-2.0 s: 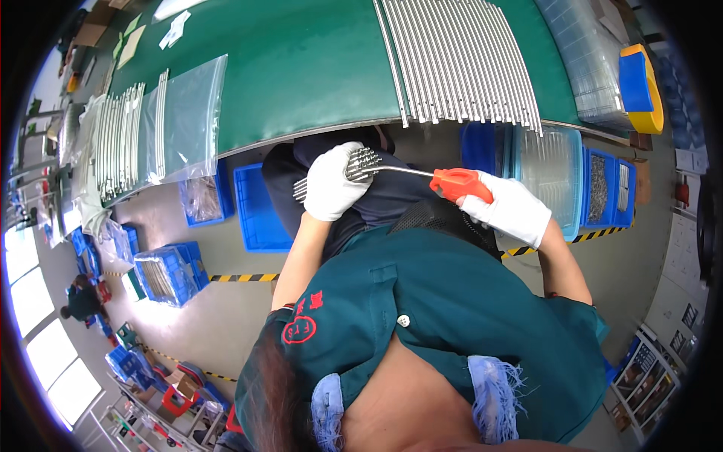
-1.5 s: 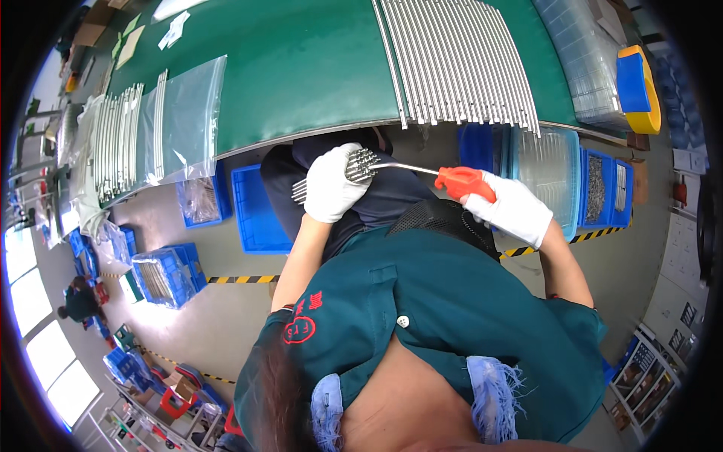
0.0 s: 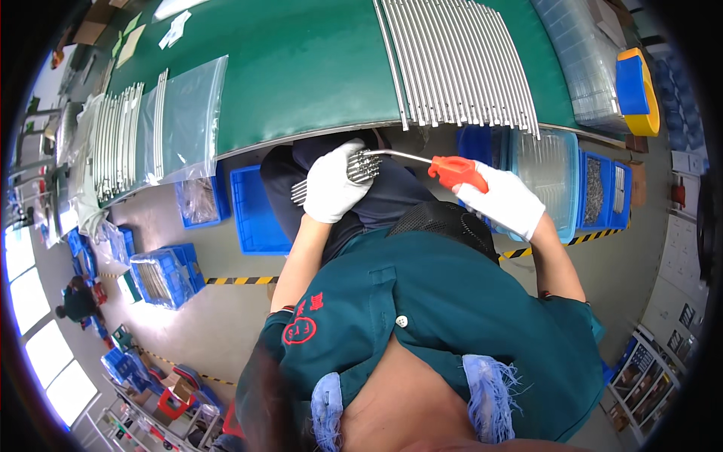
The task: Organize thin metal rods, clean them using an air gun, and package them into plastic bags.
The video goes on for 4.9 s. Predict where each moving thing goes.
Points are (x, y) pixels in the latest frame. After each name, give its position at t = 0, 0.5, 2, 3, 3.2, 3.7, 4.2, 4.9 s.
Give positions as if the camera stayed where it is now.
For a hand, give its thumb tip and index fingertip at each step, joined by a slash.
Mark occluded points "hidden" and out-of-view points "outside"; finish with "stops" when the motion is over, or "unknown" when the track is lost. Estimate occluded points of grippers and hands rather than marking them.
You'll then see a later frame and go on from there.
red air gun with metal nozzle: (455, 173) (459, 173) (465, 187) (460, 180) (458, 177) (460, 172) (454, 174) (462, 178)
left hand: (371, 169)/(363, 145) (370, 170)/(363, 146) (370, 169)/(363, 148) (365, 183)/(361, 157) (365, 181)/(361, 158) (365, 182)/(363, 155) (368, 180)/(365, 153) (365, 176)/(364, 149)
right hand: (455, 188)/(454, 169) (456, 193)/(455, 174) (465, 206)/(459, 183) (461, 197)/(457, 175) (460, 193)/(456, 174) (458, 193)/(454, 168) (454, 190)/(450, 172) (458, 196)/(454, 174)

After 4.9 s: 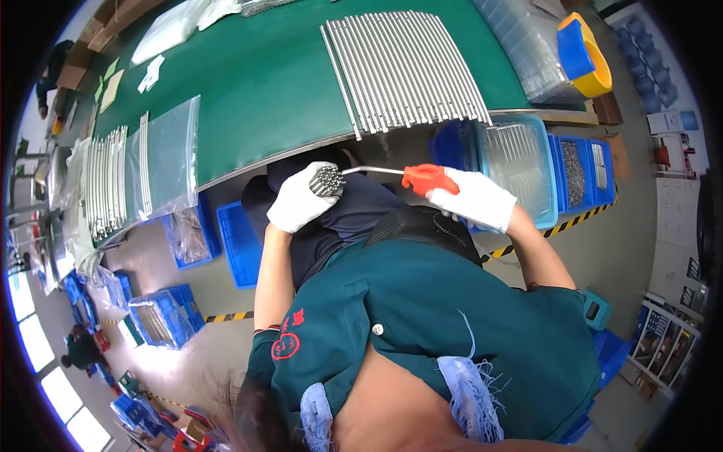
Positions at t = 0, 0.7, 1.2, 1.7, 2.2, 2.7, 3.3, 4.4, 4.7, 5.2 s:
red air gun with metal nozzle: (427, 179) (414, 172) (419, 179) (427, 176) (415, 176) (418, 171) (424, 173) (432, 180) (429, 186) (427, 174)

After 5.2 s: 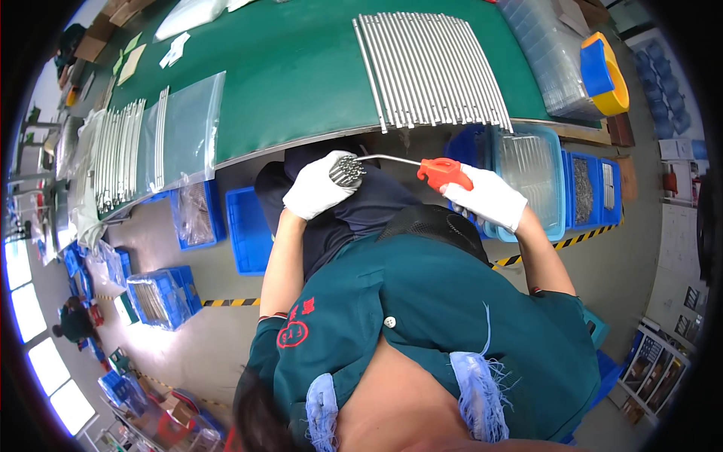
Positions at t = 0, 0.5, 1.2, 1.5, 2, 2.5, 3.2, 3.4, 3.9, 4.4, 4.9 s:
bundle of thin metal rods: (345, 172) (339, 170) (348, 174) (351, 172) (296, 209) (300, 217) (309, 227) (312, 227) (308, 219) (311, 232) (311, 226)
red air gun with metal nozzle: (443, 173) (518, 204) (513, 239) (513, 247) hidden hidden hidden hidden hidden hidden hidden
left hand: (357, 183)/(353, 160) (353, 178)/(348, 156) (362, 174)/(358, 158) (367, 171)/(361, 157) (320, 216)/(299, 191) (323, 225)/(300, 196) (334, 234)/(304, 207) (337, 234)/(307, 209) (334, 228)/(302, 201) (335, 237)/(306, 209) (333, 237)/(292, 201)
right hand: (443, 191)/(440, 180) (510, 212)/(511, 211) (499, 257)/(507, 264) (483, 229)/(491, 236) (313, 223)/(286, 183) (306, 227)/(284, 200) (326, 237)/(287, 206) (324, 237)/(291, 209) (320, 231)/(285, 201) (322, 240)/(289, 218) (316, 239)/(290, 213)

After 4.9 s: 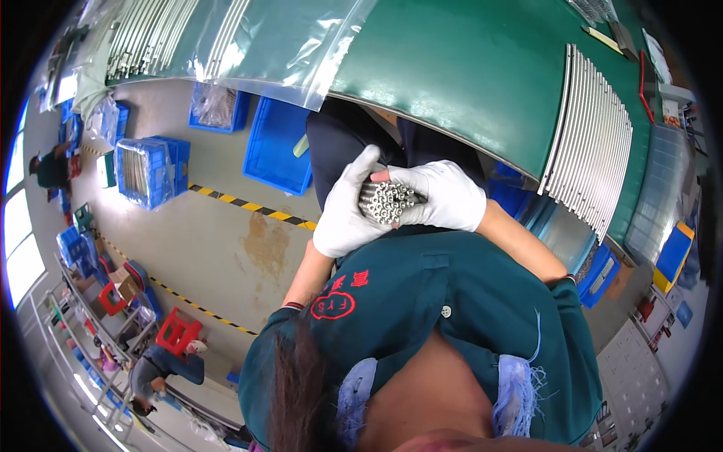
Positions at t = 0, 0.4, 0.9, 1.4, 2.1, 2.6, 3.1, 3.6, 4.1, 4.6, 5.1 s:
bundle of thin metal rods: (385, 201) (380, 174) (392, 180) (389, 187) (380, 208) (393, 206) (385, 219) (391, 223) (346, 162) (434, 150) (535, 7)
left hand: (398, 219)/(373, 157) (394, 199)/(382, 158) (404, 194)/(382, 155) (401, 209)/(384, 162) (397, 222)/(377, 177) (403, 216)/(388, 178) (367, 188)/(375, 193) (396, 212)/(386, 189) (367, 169)/(352, 148) (382, 25)/(414, 27) (489, 21)/(467, 22)
right hand: (391, 226)/(373, 177) (386, 206)/(381, 156) (388, 210)/(386, 154) (385, 218)/(384, 164) (381, 235)/(371, 176) (395, 233)/(386, 175) (394, 242)/(372, 185) (406, 237)/(381, 192) (418, 204)/(412, 164) (434, 222)/(494, 193) unknown

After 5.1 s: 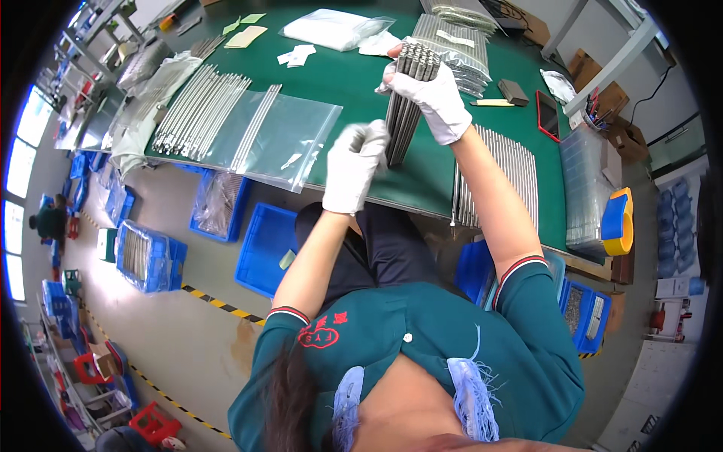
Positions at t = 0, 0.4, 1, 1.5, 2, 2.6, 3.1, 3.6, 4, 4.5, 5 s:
bundle of thin metal rods: (404, 107) (405, 95) (420, 168) (382, 247) (382, 243) (377, 243) (383, 241) (382, 246) stops
red air gun with metal nozzle: hidden hidden hidden hidden (500, 338) (494, 346) (587, 318) (476, 282) (471, 271) (472, 259) (465, 270)
left hand: (389, 127)/(381, 132) (423, 124)/(399, 106) (419, 199)/(398, 154) (373, 255)/(372, 240) (389, 248)/(388, 233) (385, 252)/(388, 236) (386, 255)/(388, 229) (385, 260)/(387, 239) (379, 264)/(383, 248) stops
right hand: (385, 79)/(385, 55) (383, 84)/(384, 49) (398, 161)/(416, 124) (397, 229)/(394, 227) (487, 276)/(480, 281) (488, 344)/(495, 344) (583, 321)/(585, 302) (469, 299)/(473, 279) (466, 282)/(466, 271) (463, 275)/(464, 262) (461, 278)/(461, 266)

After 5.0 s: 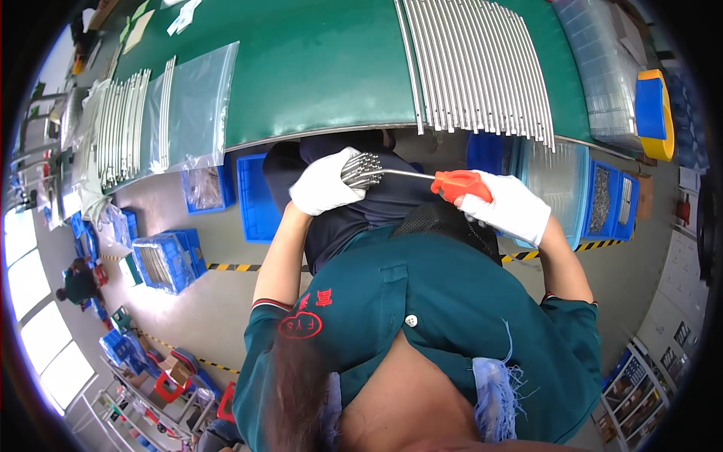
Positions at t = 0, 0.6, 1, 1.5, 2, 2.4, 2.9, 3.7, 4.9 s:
red air gun with metal nozzle: (459, 186) (462, 178) (463, 177) (471, 174) (469, 185) (470, 186) (470, 188) (463, 187) (460, 182)
left hand: (361, 190)/(362, 170) (366, 179)/(367, 160) (365, 180)/(368, 161) (366, 179)/(370, 159) (366, 179)/(368, 159) (367, 181)/(370, 160) (368, 170)/(362, 153) stops
right hand: (458, 194)/(458, 174) (461, 190)/(461, 181) (461, 189)/(460, 179) (463, 188)/(461, 170) (465, 199)/(462, 185) (465, 201)/(462, 188) (466, 203)/(465, 185) (461, 199)/(464, 179) (457, 194)/(459, 173)

